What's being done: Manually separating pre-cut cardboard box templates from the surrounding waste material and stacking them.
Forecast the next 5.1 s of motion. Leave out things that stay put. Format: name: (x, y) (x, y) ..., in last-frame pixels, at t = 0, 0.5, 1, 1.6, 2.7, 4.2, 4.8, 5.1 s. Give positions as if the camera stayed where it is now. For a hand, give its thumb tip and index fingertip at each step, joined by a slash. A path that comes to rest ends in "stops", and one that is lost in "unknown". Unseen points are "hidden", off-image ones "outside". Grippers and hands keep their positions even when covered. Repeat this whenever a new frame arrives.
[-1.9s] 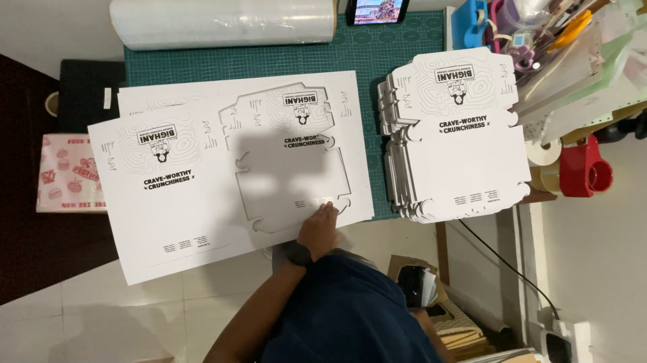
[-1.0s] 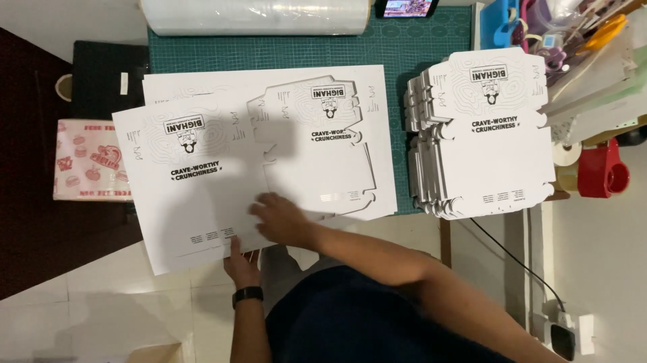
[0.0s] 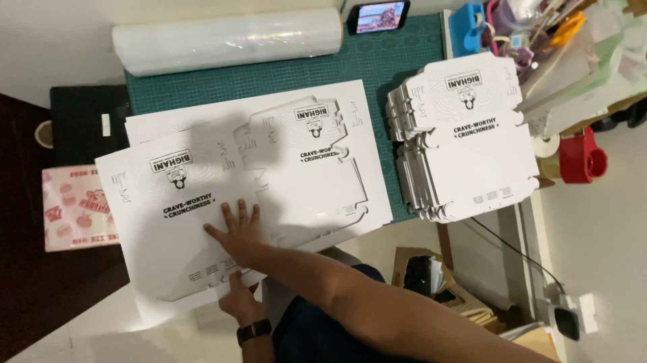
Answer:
white die-cut printed cardboard sheet: (243, 206) (240, 200) (241, 198) (250, 193) (257, 183) (256, 175) (247, 188) (246, 188)
left hand: (239, 271)/(230, 271) (240, 261)/(243, 261) (250, 260)/(250, 261) (265, 273)/(249, 272) (250, 260)/(241, 197) (234, 257)/(237, 203) (222, 249)/(220, 210) (145, 281)/(135, 269)
right hand: (230, 267)/(204, 225) (244, 256)/(211, 226) (245, 265)/(211, 225) (249, 267)/(216, 229) (274, 250)/(268, 264) (237, 249)/(256, 245) (258, 251)/(263, 266) (259, 254)/(258, 268)

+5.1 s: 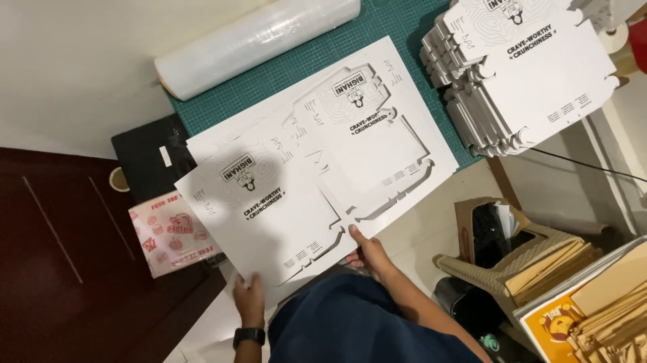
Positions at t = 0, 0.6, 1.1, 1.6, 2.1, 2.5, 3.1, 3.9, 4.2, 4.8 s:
white die-cut printed cardboard sheet: (315, 169) (319, 174) (315, 170) (314, 173) (314, 166) (305, 165) (298, 165) (300, 155) stops
left hand: (255, 273)/(242, 266) (256, 260)/(255, 268) (256, 258)/(252, 266) (256, 265)/(250, 270) (249, 259)/(240, 265) (208, 202)/(212, 211) (218, 200)/(218, 207) (202, 188)/(195, 199) (205, 187)/(193, 199) (200, 187)/(191, 188)
right hand: (351, 224)/(349, 241) (305, 240)/(312, 247) (261, 275)/(273, 272) (265, 271)/(273, 269) (273, 235)/(283, 236) (228, 206)/(240, 212) (208, 212)/(224, 210) (194, 193)/(214, 205) (189, 191)/(209, 202) (184, 188)/(201, 200)

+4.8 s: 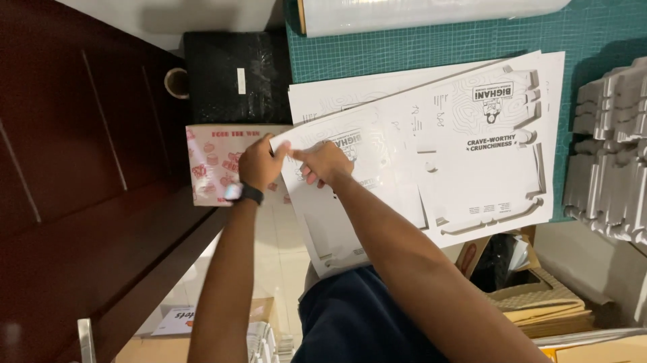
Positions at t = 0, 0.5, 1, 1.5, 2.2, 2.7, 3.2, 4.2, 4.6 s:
left hand: (290, 147)/(276, 142) (292, 149)/(279, 147) (290, 148)/(292, 144) (289, 153)/(273, 155) (286, 163)/(270, 179) (284, 163)/(270, 184) (287, 158)/(272, 180) (293, 163)/(284, 175) (299, 171)/(289, 186)
right hand: (290, 155)/(303, 174) (298, 151)/(306, 174) (315, 178)/(308, 172) (305, 162)/(313, 177) (304, 161)/(315, 175) (303, 156)/(320, 172) (304, 155)/(319, 171) (311, 170)/(319, 174) (312, 177)/(316, 179)

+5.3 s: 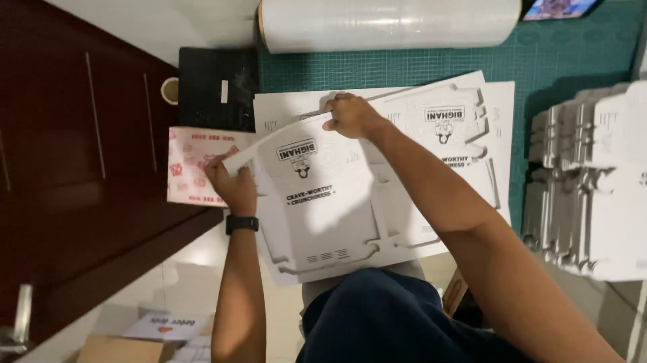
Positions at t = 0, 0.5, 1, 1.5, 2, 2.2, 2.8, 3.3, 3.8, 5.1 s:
left hand: (245, 169)/(224, 157) (368, 164)/(314, 124) (369, 162)/(313, 127) (375, 160)/(317, 126) (361, 160)/(312, 130) (343, 141)/(311, 133) (343, 143)/(311, 128) (345, 145)/(314, 132) (354, 162)/(312, 131) (361, 186)/(316, 148)
right hand: (324, 124)/(326, 114) (325, 132)/(325, 120) (326, 129)/(327, 123) (336, 135)/(335, 116) (352, 150)/(352, 135) (352, 137)/(358, 134) (364, 167)/(366, 160) (357, 139)/(354, 114) (356, 160)/(364, 148) (366, 182)/(367, 155)

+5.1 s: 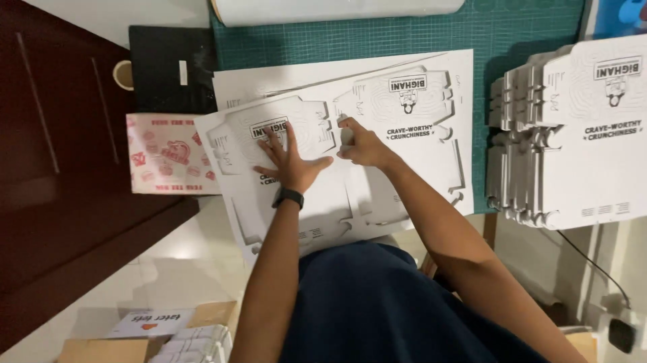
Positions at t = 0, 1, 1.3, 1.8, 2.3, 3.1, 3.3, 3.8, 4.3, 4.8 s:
left hand: (334, 159)/(286, 123) (337, 164)/(286, 123) (332, 163)/(286, 122) (338, 163)/(288, 120) (336, 163)/(287, 121) (344, 185)/(302, 134) (344, 185)/(301, 135) (344, 185)/(303, 133) (347, 199)/(312, 141) (337, 195)/(305, 140)
right hand: (339, 156)/(338, 128) (337, 155)/(343, 144) (329, 160)/(337, 152) (326, 151)/(333, 148) (359, 150)/(369, 150) (344, 167)/(354, 164) (346, 165)/(355, 164) (373, 213)/(389, 213) (359, 216)/(357, 223) (342, 213)/(369, 210)

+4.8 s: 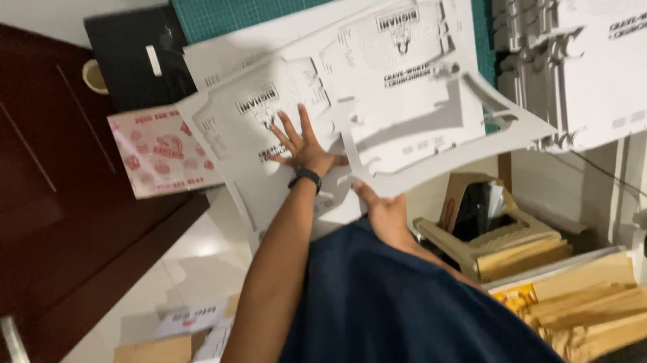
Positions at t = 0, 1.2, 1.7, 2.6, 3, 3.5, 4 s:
white die-cut printed cardboard sheet: (344, 126) (332, 123) (333, 119) (335, 119) (329, 128) (344, 123) (339, 127)
left hand: (343, 161)/(298, 108) (336, 126)/(269, 101) (331, 125)/(269, 102) (327, 126)/(269, 102) (329, 123)/(272, 100) (342, 139)/(281, 99) (335, 144)/(284, 97)
right hand: (351, 177)/(379, 169) (329, 121)/(340, 108) (332, 127)/(337, 114) (334, 126)/(339, 118) (335, 123)/(340, 120) (341, 128)/(356, 124) (340, 125)/(353, 127)

